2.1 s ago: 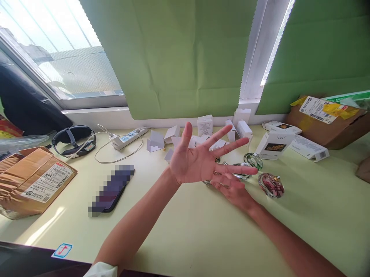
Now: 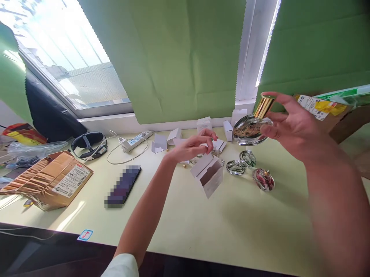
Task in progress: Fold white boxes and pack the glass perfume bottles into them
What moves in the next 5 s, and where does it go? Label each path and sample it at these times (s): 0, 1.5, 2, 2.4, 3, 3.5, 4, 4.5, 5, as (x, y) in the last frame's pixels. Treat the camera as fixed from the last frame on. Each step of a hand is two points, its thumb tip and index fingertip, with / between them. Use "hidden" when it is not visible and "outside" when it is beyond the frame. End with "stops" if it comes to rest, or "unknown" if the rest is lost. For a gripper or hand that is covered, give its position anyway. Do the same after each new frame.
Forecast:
gold-capped perfume bottle with brown contents: (252, 129) (211, 156) (209, 155) (208, 156) (209, 157) (209, 158) stops
left hand: (210, 148)/(207, 155) (206, 160)/(206, 160) (203, 158)/(209, 154) (201, 157)/(212, 150) (201, 155)/(203, 148) (203, 155)/(205, 147) (206, 154)/(206, 148) (204, 153)/(211, 152) (207, 165)/(210, 160)
right hand: (261, 129)/(263, 98) (218, 157)/(206, 142) (215, 158)/(207, 147) (213, 156)/(206, 149) (214, 158)/(210, 153) (214, 161)/(211, 156) (214, 163)/(210, 160) stops

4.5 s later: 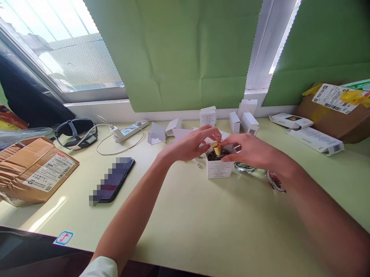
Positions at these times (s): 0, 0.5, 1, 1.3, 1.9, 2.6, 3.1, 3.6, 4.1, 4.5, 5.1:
left hand: (211, 145)/(220, 144) (216, 160)/(219, 154) (218, 160)/(220, 161) (218, 160)/(219, 164) (217, 151)/(221, 150) (218, 145)/(219, 148) (217, 146)/(218, 150) (208, 151)/(222, 133) (212, 157)/(219, 146) (212, 155)/(220, 146) (215, 151)/(214, 154)
right hand: (223, 159)/(217, 152) (223, 160)/(216, 155) (224, 159)/(217, 163) (228, 157)/(220, 161) (234, 147)/(222, 138) (232, 150)/(220, 139) (234, 156)/(221, 140) (228, 159)/(218, 143) (225, 158)/(214, 147) (224, 152)/(216, 150) (224, 158)/(216, 154)

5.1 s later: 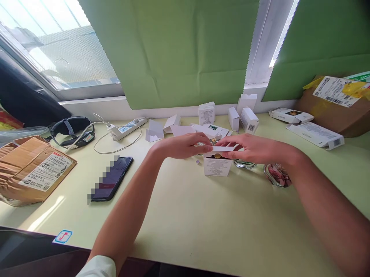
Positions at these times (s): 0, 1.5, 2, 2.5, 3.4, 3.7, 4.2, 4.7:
left hand: (213, 148)/(213, 150) (213, 156)/(214, 153) (212, 158)/(213, 152) (212, 160)/(214, 153) (215, 155)/(214, 153) stops

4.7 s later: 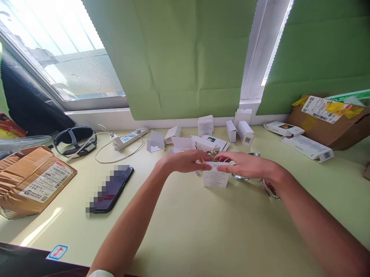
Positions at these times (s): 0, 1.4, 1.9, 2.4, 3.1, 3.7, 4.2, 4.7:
white box with dark amber picture: (216, 175) (259, 117) (224, 122) (220, 117) (186, 122) (190, 131) stops
left hand: (213, 167)/(209, 164) (191, 149)/(191, 144) (182, 146)/(181, 143) (161, 132)/(159, 132) (169, 132)/(168, 131) (170, 134)/(171, 133) (179, 145)/(180, 142) (182, 147)/(183, 142)
right hand: (217, 167)/(213, 160) (263, 111)/(272, 95) (222, 113)/(222, 109) (220, 107)/(221, 101) (183, 115)/(184, 110) (186, 126)/(187, 122) (202, 138)/(203, 135) (205, 135)/(204, 130)

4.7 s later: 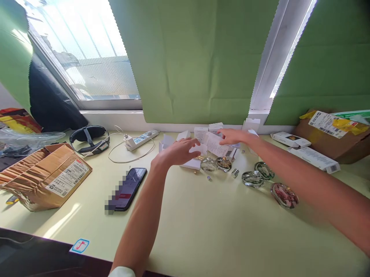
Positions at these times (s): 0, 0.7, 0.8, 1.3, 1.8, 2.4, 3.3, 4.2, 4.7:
white box with green flower picture: (213, 144) (318, 151) (328, 148) (313, 155) (308, 157) (295, 167) (263, 148) (231, 182) (240, 181)
perfume bottle with red flowers: (284, 195) (284, 195) (284, 195) (284, 195) (284, 195) (284, 195) (283, 169) stops
left hand: (200, 152)/(200, 148) (246, 176)/(246, 162) (254, 182)/(251, 162) (256, 183)/(254, 158) (256, 178)/(252, 157) (279, 162)/(273, 151) (245, 133)/(246, 132) (216, 168)/(229, 172) (226, 177)/(233, 173)
right hand: (217, 141)/(216, 136) (324, 159)/(320, 155) (330, 159)/(324, 153) (319, 164)/(311, 152) (316, 166)/(308, 152) (300, 177)/(301, 153) (284, 172)/(292, 158) (247, 203)/(242, 169) (243, 198)/(239, 172)

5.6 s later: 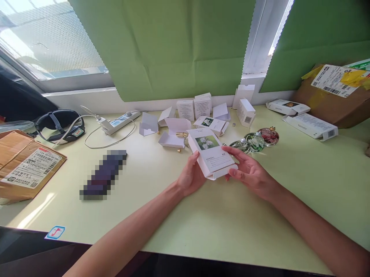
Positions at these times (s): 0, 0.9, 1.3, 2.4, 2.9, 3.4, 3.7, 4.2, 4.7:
left hand: (201, 150)/(220, 147) (206, 149)/(220, 147) (207, 149)/(221, 147) (208, 151)/(222, 153) (208, 152)/(223, 153) (209, 152)/(223, 155) (214, 156)/(226, 161) (214, 157)/(228, 162) (212, 156)/(225, 160)
right hand: (230, 170)/(222, 148) (228, 172)/(222, 153) (228, 173)/(223, 155) (229, 174)/(228, 159) (227, 176)/(228, 161) (226, 179)/(224, 152) (221, 185)/(221, 152) (220, 182)/(220, 153) (229, 179)/(226, 147)

